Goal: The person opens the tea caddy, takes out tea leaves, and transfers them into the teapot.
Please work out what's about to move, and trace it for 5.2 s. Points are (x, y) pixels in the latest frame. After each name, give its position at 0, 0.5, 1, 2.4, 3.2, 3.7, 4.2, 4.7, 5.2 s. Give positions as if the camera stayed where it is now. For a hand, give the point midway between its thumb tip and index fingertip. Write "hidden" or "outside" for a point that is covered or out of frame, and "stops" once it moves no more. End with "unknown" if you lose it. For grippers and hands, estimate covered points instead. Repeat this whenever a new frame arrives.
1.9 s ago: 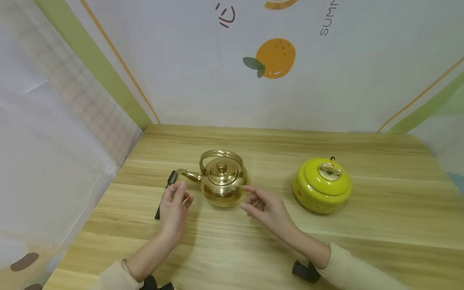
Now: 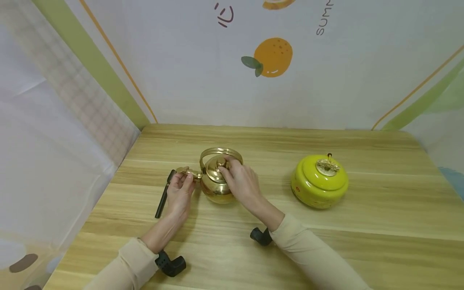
gold teapot lid: (219, 168) (217, 181) (234, 209) (239, 223) (239, 223) (239, 224) (241, 220) stops
left hand: (186, 171) (187, 172) (187, 171) (187, 171) (186, 171) (186, 172) (187, 172) (187, 173) (177, 179)
right hand: (217, 163) (216, 179) (234, 211) (236, 224) (236, 224) (237, 222) (240, 219) (243, 217) (266, 199)

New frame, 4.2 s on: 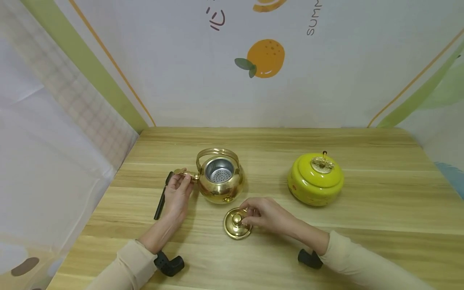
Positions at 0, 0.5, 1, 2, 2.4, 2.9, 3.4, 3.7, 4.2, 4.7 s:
left hand: (184, 174) (184, 174) (175, 181) (282, 181) (296, 175) stops
right hand: (237, 218) (241, 216) (262, 198) (325, 163) stops

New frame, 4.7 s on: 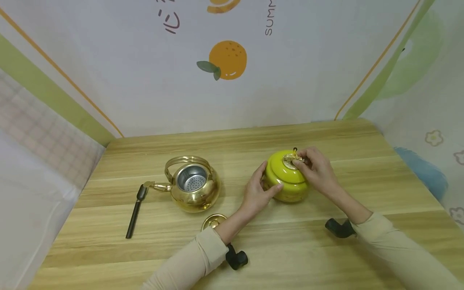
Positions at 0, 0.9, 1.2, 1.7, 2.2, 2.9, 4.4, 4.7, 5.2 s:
yellow tea caddy lid with tassel: (289, 166) (315, 148) (340, 164) (346, 183) (344, 186) (345, 188) (351, 181) stops
left hand: (271, 172) (271, 173) (271, 173) (271, 173) (271, 173) (270, 173) (207, 208) (173, 209) (129, 218)
right hand: (293, 160) (324, 144) (347, 161) (353, 179) (351, 183) (351, 184) (299, 169) stops

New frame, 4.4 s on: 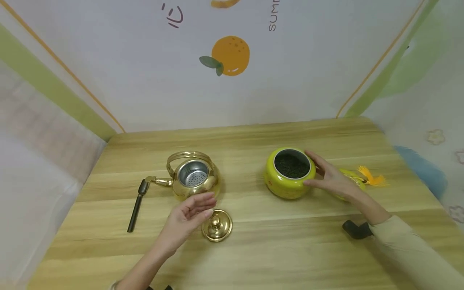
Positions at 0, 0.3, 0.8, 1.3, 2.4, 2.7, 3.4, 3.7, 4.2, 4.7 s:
dark long-handled tea scoop: (138, 205) (138, 205) (138, 205) (137, 204) (118, 173) (165, 160) (270, 167) (268, 163) (271, 160) (273, 157)
left hand: (209, 204) (175, 205) (131, 213) (128, 220) (115, 197) (154, 186) (250, 170) (252, 160) (258, 150) (264, 149)

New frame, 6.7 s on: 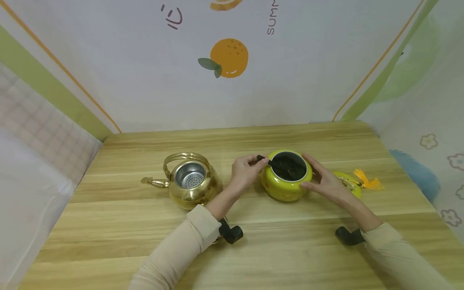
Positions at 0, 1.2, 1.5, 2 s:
dark long-handled tea scoop: (274, 164) (268, 162) (262, 167) (213, 178)
scoopful of dark tea leaves: hidden (289, 164) (285, 169) (240, 176)
left hand: (264, 160) (246, 158) (237, 164) (191, 176)
right hand: (298, 169) (304, 168) (301, 168) (273, 170)

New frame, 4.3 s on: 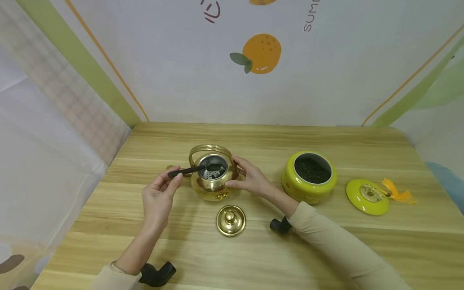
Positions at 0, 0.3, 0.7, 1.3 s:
dark long-handled tea scoop: (196, 169) (191, 167) (191, 176) (225, 178)
left hand: (176, 172) (171, 172) (167, 176) (197, 176)

